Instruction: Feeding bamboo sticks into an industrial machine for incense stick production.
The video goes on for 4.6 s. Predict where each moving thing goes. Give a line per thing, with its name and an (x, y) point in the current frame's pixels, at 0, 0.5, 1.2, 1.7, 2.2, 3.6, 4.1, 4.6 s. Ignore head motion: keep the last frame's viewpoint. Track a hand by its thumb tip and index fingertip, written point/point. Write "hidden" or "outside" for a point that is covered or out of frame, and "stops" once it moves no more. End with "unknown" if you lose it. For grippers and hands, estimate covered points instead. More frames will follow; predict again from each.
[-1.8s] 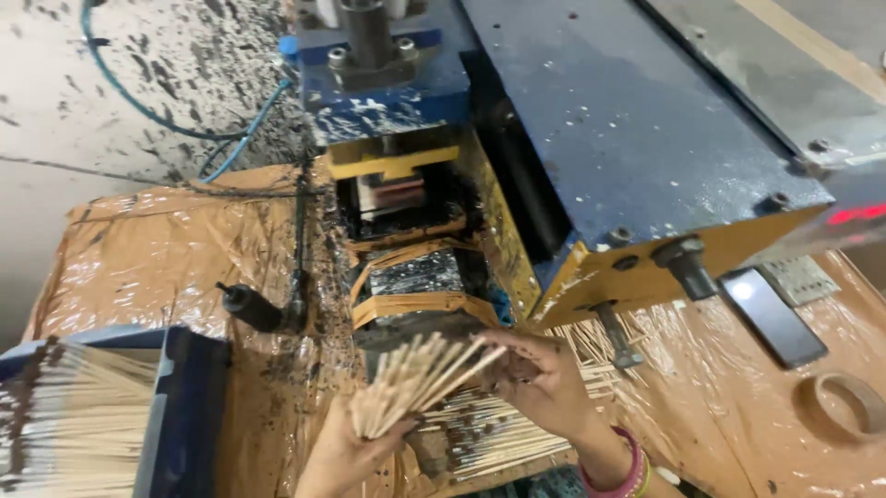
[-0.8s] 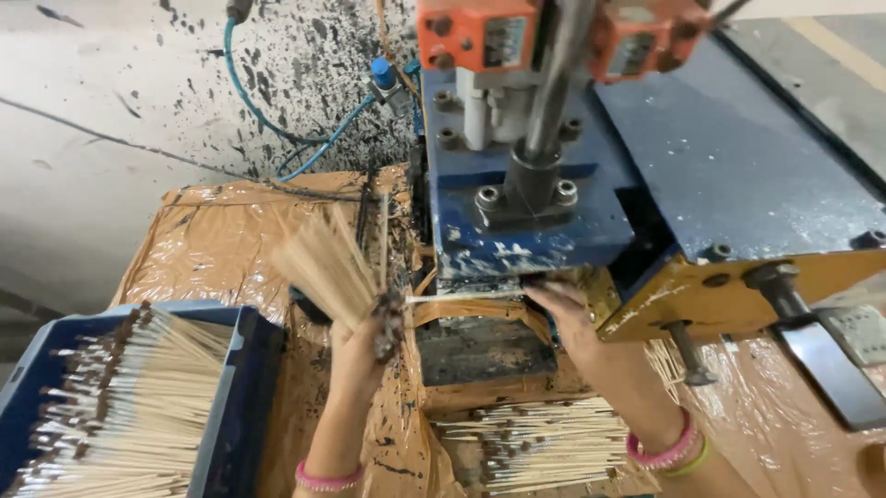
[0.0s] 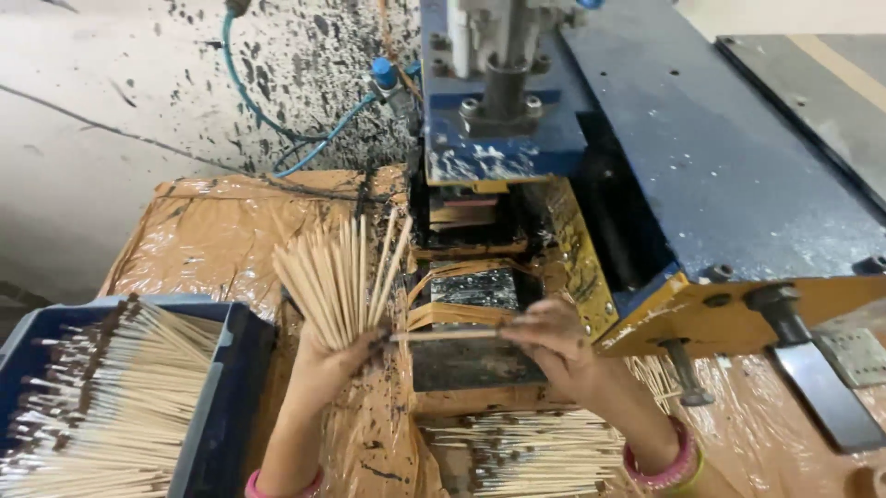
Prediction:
bundle of wooden sticks: (335, 288) (340, 265) (378, 374) (332, 249) (322, 262) (345, 256) (262, 423) (339, 335)
thin wooden stick: (446, 335) (416, 299) hidden hidden hidden hidden hidden hidden
thin wooden stick: hidden hidden (467, 381) (440, 289) (400, 285) hidden hidden hidden
left hand: (378, 333)/(382, 316) (384, 296)/(387, 292) (394, 409)/(398, 388) (373, 291)/(380, 283) (366, 301)/(369, 292) (381, 299)/(387, 295) (322, 419)/(328, 418) (379, 368)/(383, 350)
right hand: (527, 349)/(509, 331) (545, 334)/(543, 335) (586, 372)/(585, 358) (505, 302)/(496, 281) (528, 306)/(521, 293) (529, 308)/(532, 307) (621, 356)/(624, 350) (513, 346)/(502, 332)

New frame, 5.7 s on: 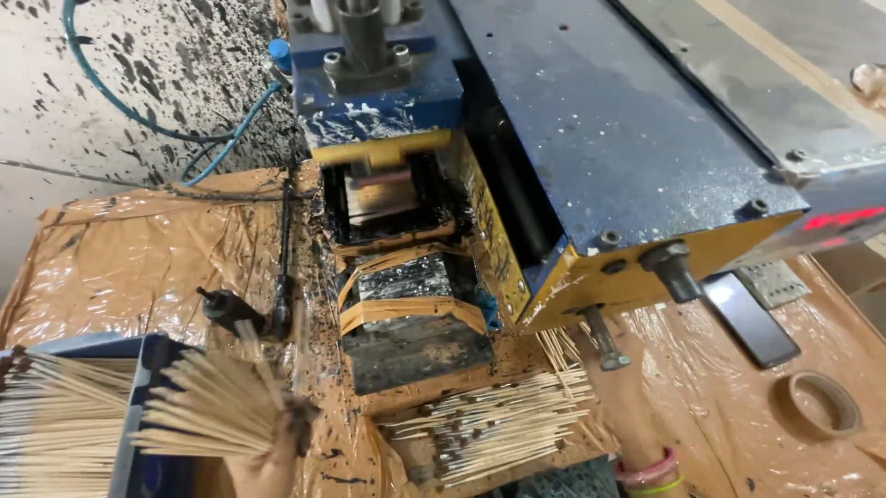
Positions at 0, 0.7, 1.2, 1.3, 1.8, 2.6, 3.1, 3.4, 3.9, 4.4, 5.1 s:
bundle of wooden sticks: (224, 408) (278, 263) (245, 297) (225, 343) (397, 391) (288, 249) (224, 390) (369, 369) (288, 255) (305, 380) (277, 289)
thin wooden stick: hidden (402, 289) (411, 299) (481, 286) hidden hidden hidden hidden hidden hidden hidden
thin wooden stick: hidden hidden hidden hidden (437, 378) (374, 288) hidden hidden hidden hidden hidden
thin wooden stick: hidden hidden hidden hidden hidden hidden hidden (436, 366) (372, 291) hidden hidden
left hand: (291, 415)/(290, 407) (335, 296)/(340, 287) (300, 340)/(306, 342) (281, 375)/(286, 383) (384, 418)/(383, 395) (335, 283)/(343, 284) (288, 400)/(297, 394) (363, 400)/(369, 385) (338, 290)/(346, 285) (322, 402)/(321, 391) (316, 329)/(324, 323)
right hand: (584, 334)/(587, 339) (488, 297)/(469, 281) (525, 307)/(520, 304) (568, 319)/(567, 311) (478, 365)/(464, 345) (487, 288)/(478, 283) (591, 330)/(592, 318) (479, 358)/(468, 339) (500, 302)/(489, 297) (571, 314)/(570, 304) (464, 309)/(445, 296)

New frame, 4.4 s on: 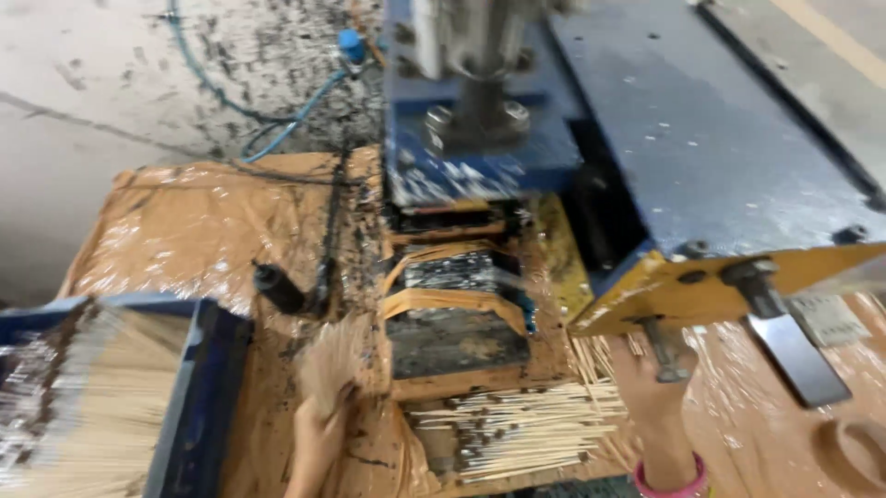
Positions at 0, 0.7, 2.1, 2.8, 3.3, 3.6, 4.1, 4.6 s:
bundle of wooden sticks: (330, 367) (319, 274) (400, 350) (325, 246) (263, 403) (393, 377) (318, 236) (257, 342)
thin wooden stick: hidden hidden (470, 363) (395, 285) hidden hidden hidden hidden
thin wooden stick: hidden hidden hidden hidden hidden (450, 368) (393, 283) hidden
left hand: (343, 390)/(344, 380) (352, 317)/(360, 313) (393, 392)/(400, 378) (361, 289)/(369, 291) (310, 409)/(317, 400) (377, 402)/(382, 392) (366, 278)/(374, 268) (306, 365)/(312, 365)
right hand: (607, 332)/(608, 321) (501, 315)/(484, 300) (529, 363)/(515, 352) (514, 301)/(514, 299) (607, 346)/(608, 349) (499, 367)/(486, 343) (516, 304)/(508, 299) (616, 326)/(621, 315)

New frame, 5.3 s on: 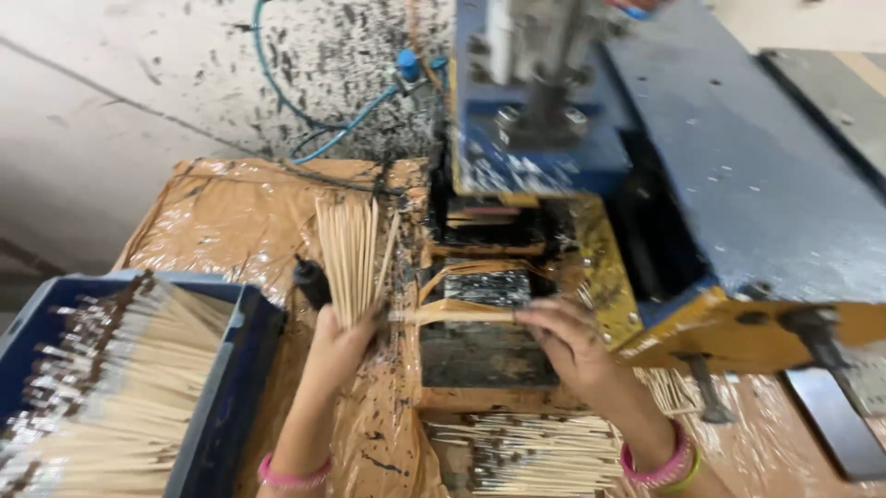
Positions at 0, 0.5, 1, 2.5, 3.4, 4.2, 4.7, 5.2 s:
bundle of wooden sticks: (352, 266) (389, 245) (288, 365) (279, 363) (358, 244) (349, 240) (343, 237) (358, 247)
thin wooden stick: (454, 315) (444, 295) hidden hidden hidden hidden hidden hidden
thin wooden stick: hidden hidden hidden hidden hidden hidden (453, 282) (432, 281)
left hand: (378, 316)/(384, 324) (415, 289)/(415, 293) (340, 382)/(343, 375) (328, 371)/(320, 352) (396, 289)/(395, 296) unknown
right hand: (541, 331)/(525, 315) (554, 324)/(554, 322) (648, 365)/(654, 353) (682, 375)/(663, 357) (538, 321)/(531, 312) (556, 391)/(556, 357) (531, 305)/(512, 283) (558, 315)/(546, 306)

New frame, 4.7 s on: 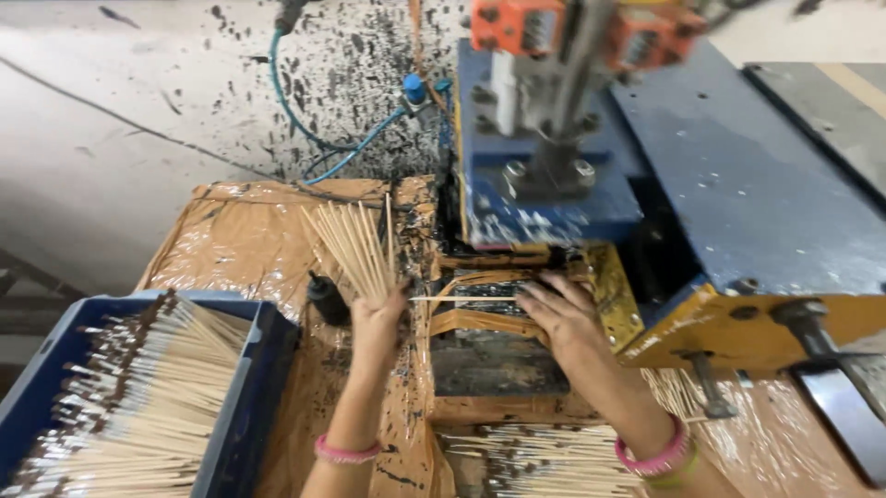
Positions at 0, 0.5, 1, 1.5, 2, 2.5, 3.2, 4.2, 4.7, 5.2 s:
bundle of wooden sticks: (360, 255) (374, 264) (353, 435) (374, 259) (377, 283) (294, 442) (375, 261) (456, 434) (367, 255) (402, 357)
thin wooden stick: (465, 297) (444, 296) hidden hidden hidden hidden hidden hidden hidden hidden
thin wooden stick: hidden hidden (422, 380) (469, 305) (454, 305) hidden hidden hidden hidden hidden
thin wooden stick: hidden hidden hidden hidden hidden hidden hidden (501, 401) (465, 299) (520, 317)
left hand: (404, 292)/(405, 304) (416, 301)/(419, 313) (412, 423)/(418, 410) (407, 306)/(412, 307) (410, 322)/(416, 327) (355, 449)/(350, 451) (410, 299)/(412, 304) (435, 429)/(425, 425) (404, 299)/(404, 303) (408, 361)/(416, 349)
right hand: (541, 319)/(522, 297) (568, 329)/(556, 321) (597, 391)/(602, 366) (545, 326)/(521, 309) (557, 324)/(551, 319) (608, 386)/(619, 371) (542, 319)/(522, 295) (544, 403)/(538, 366) (541, 308)/(517, 291) (598, 337)/(589, 321)

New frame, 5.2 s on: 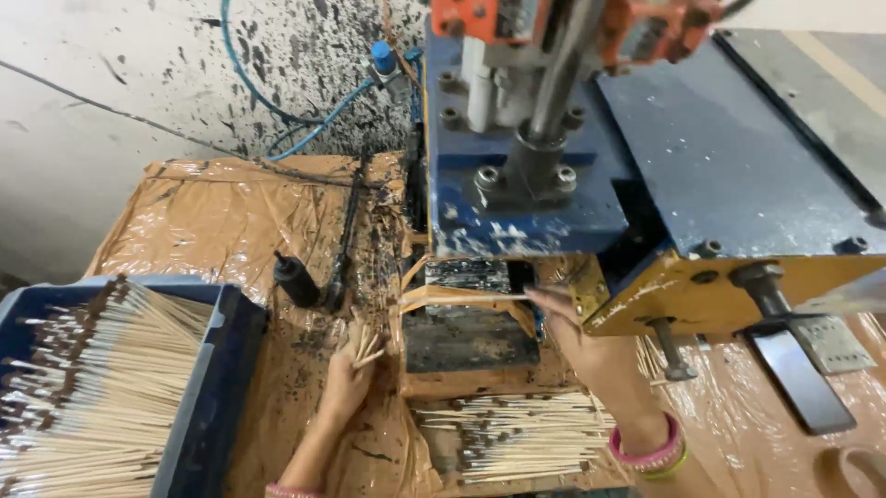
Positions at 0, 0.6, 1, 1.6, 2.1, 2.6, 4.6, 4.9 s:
bundle of wooden sticks: (360, 346) (415, 422) (315, 245) (275, 321) (423, 408) (332, 244) (348, 352) (262, 435)
thin wooden stick: hidden (466, 382) (426, 282) (497, 299) hidden hidden hidden hidden
thin wooden stick: hidden hidden hidden hidden (477, 377) (431, 282) hidden hidden
left hand: (366, 350)/(374, 336) (402, 424)/(391, 417) (369, 287)/(368, 286) (316, 337)/(329, 327) (382, 425)/(381, 417) (371, 285)/(371, 290) (347, 364)/(358, 353) (319, 418)/(316, 415)
right hand: (551, 311)/(541, 296) (504, 379)/(490, 361) (506, 290)/(472, 271) (580, 328)/(577, 314) (511, 372)/(502, 356) (507, 293)/(488, 277) (572, 334)/(567, 332) (591, 361)/(597, 349)

